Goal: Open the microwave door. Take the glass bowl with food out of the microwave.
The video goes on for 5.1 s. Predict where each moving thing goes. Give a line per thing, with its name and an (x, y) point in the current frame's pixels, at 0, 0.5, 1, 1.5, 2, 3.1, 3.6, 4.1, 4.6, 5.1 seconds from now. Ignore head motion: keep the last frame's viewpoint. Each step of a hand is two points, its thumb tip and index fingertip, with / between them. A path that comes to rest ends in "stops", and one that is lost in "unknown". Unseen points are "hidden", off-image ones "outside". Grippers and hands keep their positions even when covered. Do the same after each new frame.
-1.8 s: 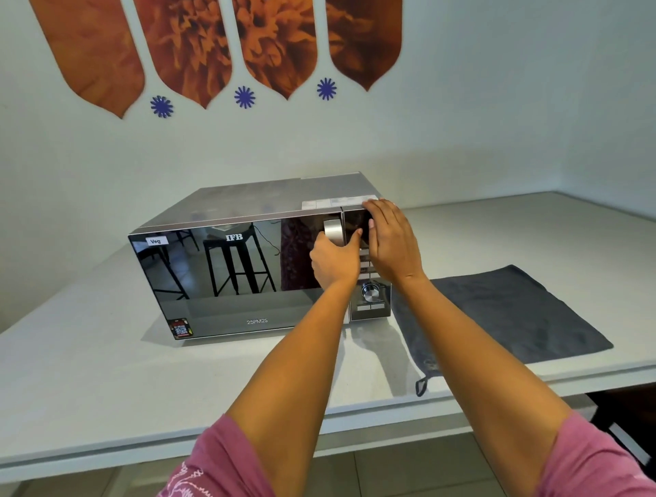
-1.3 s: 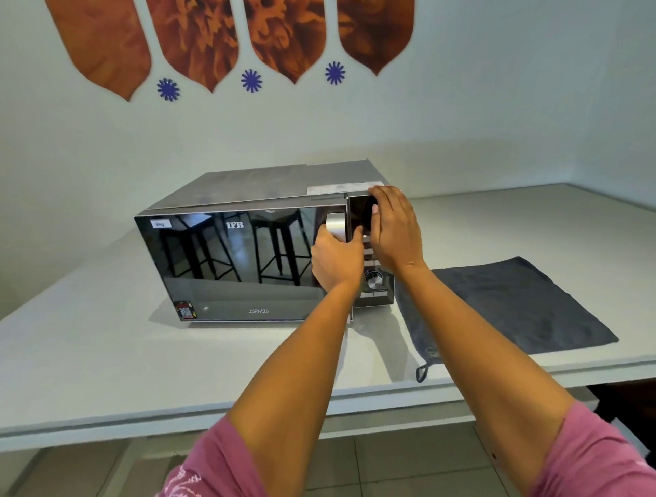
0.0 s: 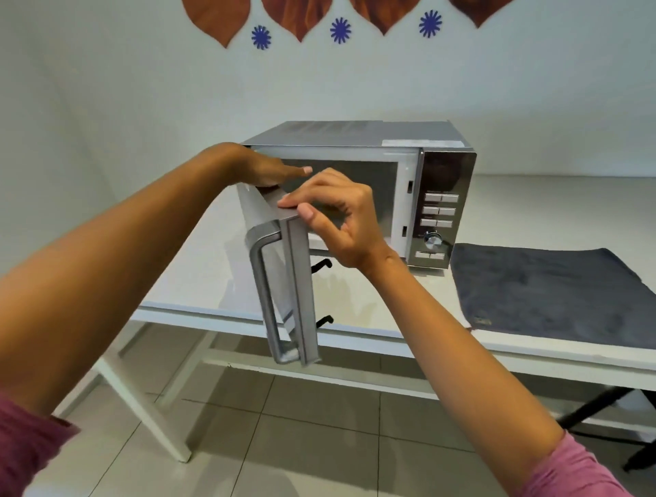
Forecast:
microwave door: (277, 261) (206, 263) (194, 262) (182, 260) stops
glass bowl with orange food: hidden (334, 201) (334, 201) (334, 201) (334, 201) (336, 201) (342, 206) (347, 227) (409, 256) (496, 268)
right hand: (303, 198)/(289, 203) (178, 227)/(159, 218) (125, 246)/(108, 222) (276, 227)/(267, 231) (351, 209)/(337, 211) (365, 188)/(350, 196) (371, 197)/(357, 198) (379, 224)/(363, 220) (431, 253)/(420, 250) (531, 272)/(523, 262)

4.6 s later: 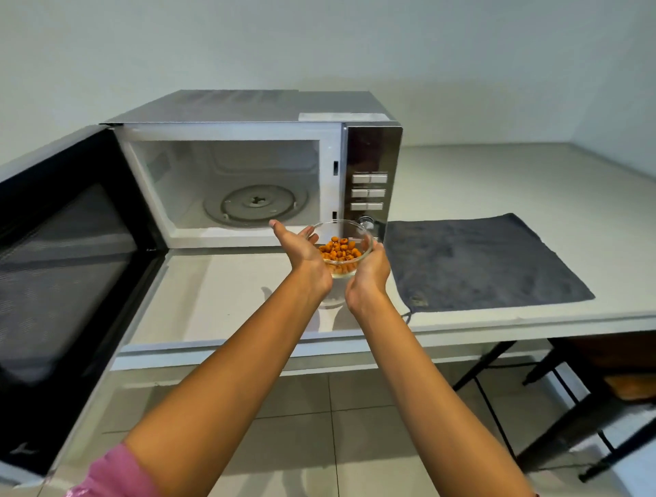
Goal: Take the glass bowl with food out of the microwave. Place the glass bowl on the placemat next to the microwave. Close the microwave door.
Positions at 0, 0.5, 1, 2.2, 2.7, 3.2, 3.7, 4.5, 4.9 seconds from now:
microwave door: (56, 277) (56, 277) (56, 277) (56, 277) (56, 277) (56, 277) (52, 278) (195, 264) (228, 224)
glass bowl with orange food: (340, 247) (426, 249) (466, 243) stops
left hand: (281, 220)/(320, 224) (395, 221)/(416, 224) (436, 213)/(454, 223) (419, 170)/(412, 157) (318, 162)/(279, 136) (192, 185)/(112, 143) (101, 203)/(20, 167) (206, 154)/(220, 170) (276, 132)/(273, 116)
right hand: (362, 240)/(350, 237) (458, 247)/(449, 238) (494, 245)/(483, 236) (492, 201)/(490, 191) (377, 186)/(379, 172) (291, 197)/(289, 182) (232, 202)/(223, 189) (275, 140)/(262, 132) (292, 112)/(280, 129)

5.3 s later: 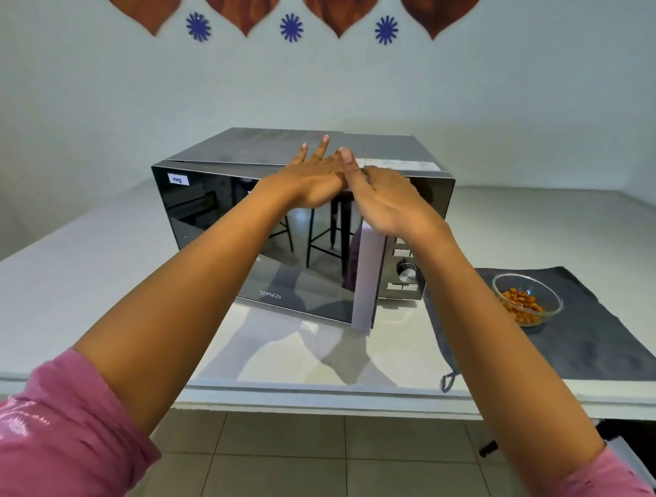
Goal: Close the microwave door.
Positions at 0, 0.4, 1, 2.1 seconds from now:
microwave door: (269, 244) (270, 234) stops
left hand: (353, 167)/(350, 155) (347, 157)/(344, 149) (355, 155)/(337, 135) (358, 156)/(348, 121)
right hand: (344, 160)/(359, 175) (359, 158)/(384, 158) (358, 154)/(390, 136) (367, 148)/(391, 121)

